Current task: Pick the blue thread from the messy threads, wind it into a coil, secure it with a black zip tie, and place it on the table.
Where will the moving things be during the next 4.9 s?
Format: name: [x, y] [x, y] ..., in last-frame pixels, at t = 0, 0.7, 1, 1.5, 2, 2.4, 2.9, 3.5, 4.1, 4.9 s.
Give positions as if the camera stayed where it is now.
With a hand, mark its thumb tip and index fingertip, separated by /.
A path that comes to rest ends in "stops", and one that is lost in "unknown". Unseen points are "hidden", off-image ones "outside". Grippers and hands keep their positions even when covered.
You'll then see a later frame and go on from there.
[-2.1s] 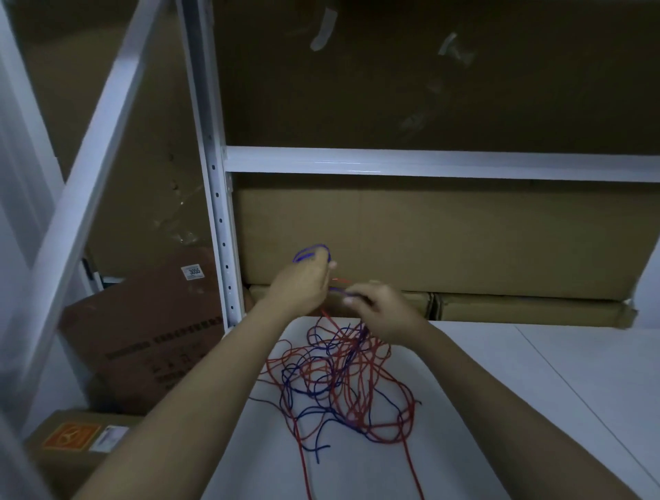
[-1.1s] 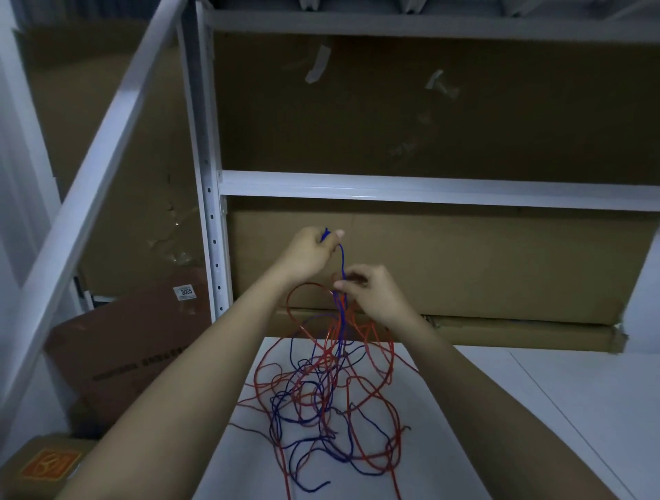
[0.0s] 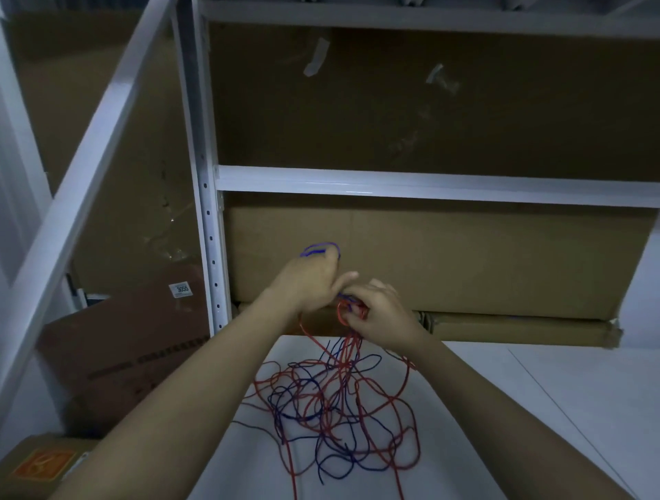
blue thread: [320, 250] [325, 213] [326, 213] [308, 210] [309, 216] [335, 250] [349, 292] [358, 289] [350, 323] [601, 484]
tangle of red and blue threads: [336, 407] [336, 406] [341, 400] [345, 406] [345, 406] [346, 406] [349, 405] [364, 421] stops
left hand: [352, 270]/[329, 270] [329, 190]/[310, 213] [324, 194]/[316, 217] [302, 185]/[318, 181] [322, 219]/[323, 215] [336, 231]/[347, 246] [360, 280]/[346, 309] [358, 262]/[366, 302] [339, 291]/[349, 321] [579, 430]/[596, 484]
right hand: [346, 307]/[339, 300] [372, 336]/[369, 340] [394, 215]/[380, 230] [316, 277]/[345, 302] [356, 262]/[362, 284] [353, 251]/[349, 270] [362, 281]/[360, 291] [380, 278]/[370, 278] [381, 334]/[368, 355] [621, 492]/[592, 489]

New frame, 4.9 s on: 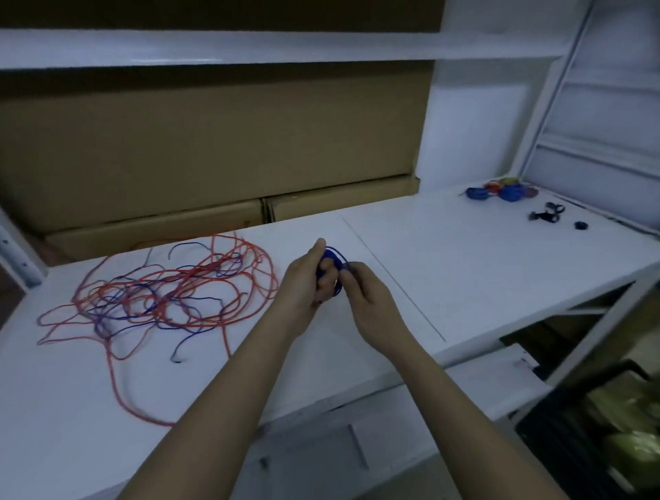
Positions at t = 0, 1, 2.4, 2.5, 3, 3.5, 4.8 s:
blue thread: [332, 270] [542, 208] [577, 181] [578, 182] [577, 191] [582, 190] [574, 184]
left hand: [322, 240]/[325, 270] [535, 190]/[542, 207] [570, 172]/[581, 178] [572, 173]/[579, 183] [570, 180]/[567, 187] [578, 174]/[578, 188] [572, 168]/[570, 179]
right hand: [343, 270]/[329, 276] [548, 205]/[544, 215] [579, 168]/[566, 176] [580, 171]/[572, 175] [581, 179]/[571, 187] [583, 182]/[577, 191] [574, 177]/[566, 182]

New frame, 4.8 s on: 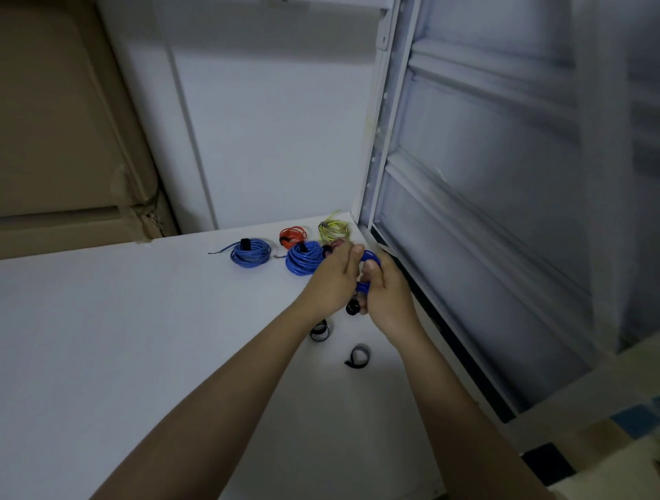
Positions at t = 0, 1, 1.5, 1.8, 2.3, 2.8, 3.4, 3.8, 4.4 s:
blue thread: [366, 272] [371, 278] [384, 283] [363, 268] [350, 253] [321, 270] [323, 271] [321, 265] [320, 281]
black strap tie: hidden hidden [350, 288] [341, 253] [323, 249] [314, 236] [309, 242] [328, 250] [321, 248]
left hand: [358, 244]/[362, 261] [361, 257]/[375, 276] [349, 292]/[351, 290] [348, 261]/[351, 264] [320, 250]/[330, 249] [309, 233]/[307, 240] [306, 241]/[310, 242] [330, 269]/[327, 237] [316, 251]/[328, 245]
right hand: [370, 258]/[359, 263] [379, 252]/[369, 258] [392, 256]/[385, 264] [369, 238]/[362, 257] [358, 223]/[345, 231] [327, 237]/[313, 241] [329, 237]/[320, 244] [339, 233]/[324, 240] [331, 241]/[315, 233]

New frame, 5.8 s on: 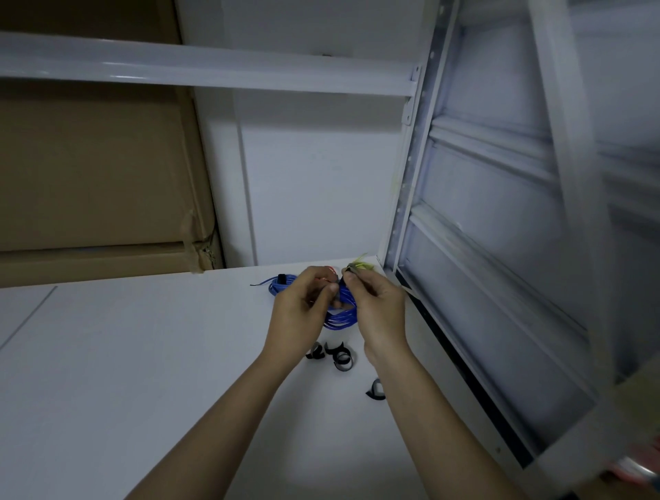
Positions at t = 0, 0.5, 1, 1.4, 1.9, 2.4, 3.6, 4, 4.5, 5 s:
blue thread: [341, 309] [346, 316] [339, 314] [331, 311] [331, 302] [331, 306] [290, 313] [292, 315] [283, 323] hidden
black strap tie: [341, 280] [348, 283] [342, 285] [333, 291] [332, 283] [324, 292] hidden hidden hidden hidden
left hand: [332, 284]/[338, 278] [335, 294]/[346, 292] [339, 291]/[316, 276] [330, 277]/[317, 274] [330, 266]/[315, 267] [326, 268]/[325, 285] [285, 305]/[286, 305] [289, 306]/[272, 300] outside outside
right hand: [347, 274]/[343, 269] [349, 271]/[346, 270] [349, 285]/[341, 274] [348, 295]/[338, 295] [334, 286]/[337, 252] [333, 291]/[330, 280] [318, 285]/[313, 285] [353, 299]/[343, 294] [122, 330]/[114, 315] outside

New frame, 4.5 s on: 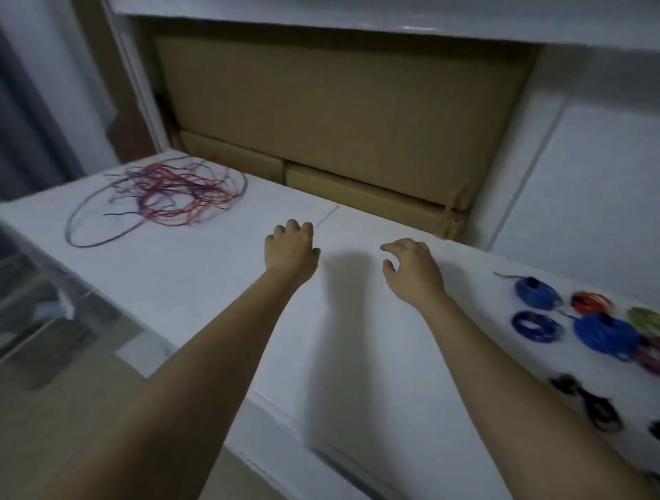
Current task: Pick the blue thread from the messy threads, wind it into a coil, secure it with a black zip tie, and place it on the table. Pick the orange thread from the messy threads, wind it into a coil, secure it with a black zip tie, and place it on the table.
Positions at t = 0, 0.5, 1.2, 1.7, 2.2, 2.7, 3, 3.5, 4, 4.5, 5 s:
orange thread: hidden hidden [112, 171] [103, 156] [99, 113] [76, 110] [94, 99] [86, 123] [119, 127] [91, 91] [65, 31]
tangle of red and blue threads: [173, 193] [173, 193] [173, 193] [173, 193] [154, 190] [145, 191] [145, 194] [146, 197] [166, 202] [148, 192] [132, 179]
left hand: [318, 244]/[306, 231] [76, 184]/[63, 168] [93, 170]/[102, 163] [99, 152]/[108, 155] [93, 107]/[91, 118] [78, 81]/[85, 98] [87, 92]/[84, 106] [96, 106]/[90, 115] [93, 117]/[102, 124] [86, 82]/[100, 102] [54, 27]/[76, 46]
right hand: [389, 258]/[384, 243] [138, 168]/[138, 159] [117, 170]/[123, 166] [105, 174]/[102, 175] [110, 100]/[102, 105] [134, 105]/[146, 90] [101, 91]/[97, 101] [118, 125]/[126, 104] [146, 113]/[144, 123] [89, 127]/[91, 125] [66, 31]/[61, 37]

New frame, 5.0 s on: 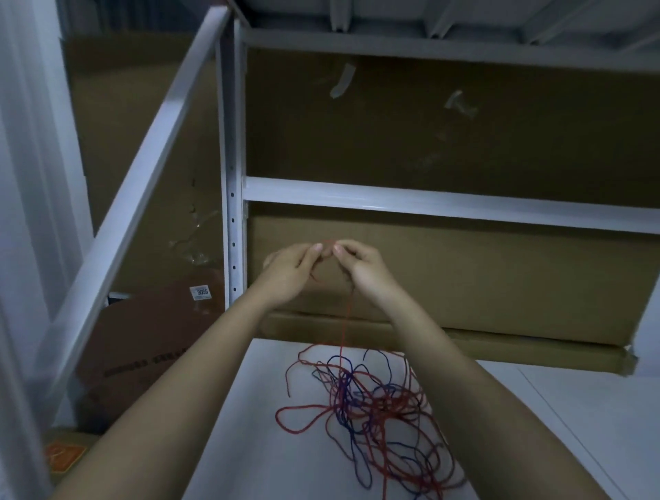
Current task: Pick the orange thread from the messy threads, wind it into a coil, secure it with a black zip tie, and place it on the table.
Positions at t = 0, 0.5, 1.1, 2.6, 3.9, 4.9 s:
orange thread: [330, 245] [336, 200] [329, 329] [346, 325] [310, 308] [325, 311]
tangle of red and blue threads: [376, 418] [370, 416] [363, 442] [375, 434] [361, 427] [370, 406]
left hand: [320, 243]/[329, 258] [325, 170]/[346, 175] [330, 315]/[334, 338] [343, 304]/[327, 324] [321, 308]/[314, 320] [344, 310]/[327, 329]
right hand: [335, 246]/[323, 253] [347, 238]/[336, 250] [336, 311]/[327, 314] [350, 325]/[348, 334] [331, 355]/[319, 363] [345, 301]/[337, 308]

